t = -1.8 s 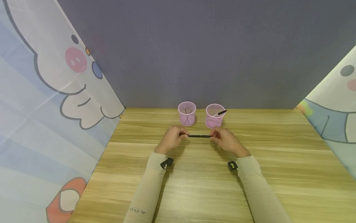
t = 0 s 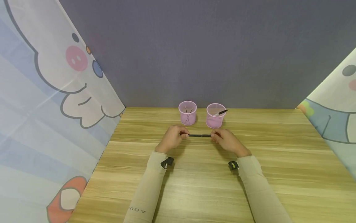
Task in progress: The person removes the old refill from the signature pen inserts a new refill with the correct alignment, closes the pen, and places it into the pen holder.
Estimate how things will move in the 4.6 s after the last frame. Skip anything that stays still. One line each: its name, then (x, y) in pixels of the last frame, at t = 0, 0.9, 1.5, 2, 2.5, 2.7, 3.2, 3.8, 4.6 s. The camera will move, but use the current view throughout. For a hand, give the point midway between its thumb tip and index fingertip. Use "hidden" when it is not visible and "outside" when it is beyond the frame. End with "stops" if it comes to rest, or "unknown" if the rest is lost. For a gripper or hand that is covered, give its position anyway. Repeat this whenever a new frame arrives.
black pen barrel with clip: (191, 135) (191, 135) (190, 134) (190, 135) (188, 134) (187, 134) (186, 133) (184, 133) (182, 132)
left hand: (189, 137) (189, 137) (188, 136) (187, 136) (186, 135) (185, 135) (184, 135) (182, 134) (180, 134)

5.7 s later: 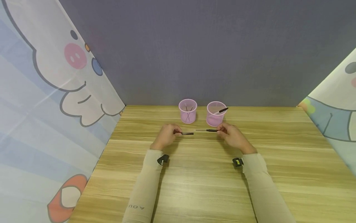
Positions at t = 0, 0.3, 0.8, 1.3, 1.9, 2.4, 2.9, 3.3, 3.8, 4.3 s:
black pen barrel with clip: (184, 134) (188, 138) (190, 142) stops
left hand: (181, 136) (186, 140) (187, 143) (189, 144) (189, 137) (191, 132) (193, 133) (193, 135) (192, 134) (190, 133)

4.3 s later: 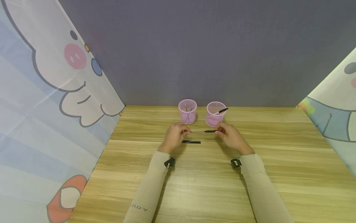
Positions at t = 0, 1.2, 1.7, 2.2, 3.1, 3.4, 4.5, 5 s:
thin pen refill: (197, 132) (194, 131) (192, 132) (190, 135) (187, 136) stops
left hand: (190, 133) (187, 133) (185, 133) (184, 137) (179, 138) (179, 137) (180, 123) (184, 107)

